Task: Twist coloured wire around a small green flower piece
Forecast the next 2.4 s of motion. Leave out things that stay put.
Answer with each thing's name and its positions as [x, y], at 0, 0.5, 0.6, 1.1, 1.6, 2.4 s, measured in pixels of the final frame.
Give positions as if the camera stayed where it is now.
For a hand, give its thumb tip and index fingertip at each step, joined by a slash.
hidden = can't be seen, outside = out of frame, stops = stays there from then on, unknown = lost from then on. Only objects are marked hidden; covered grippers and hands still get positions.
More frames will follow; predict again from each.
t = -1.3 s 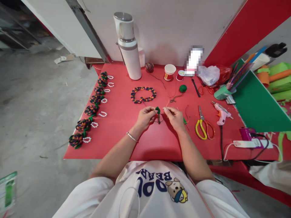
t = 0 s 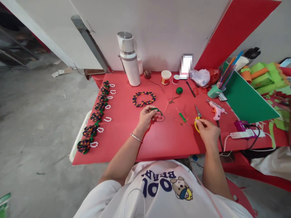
scissors with yellow and red handles: [199, 120] [199, 120] [199, 120] [202, 120] [170, 141] [163, 134]
right hand: [197, 120]/[197, 120] [166, 121]/[164, 124] [176, 123]/[175, 123] [202, 125]/[207, 118] [170, 133]/[159, 132] [160, 124]/[156, 128]

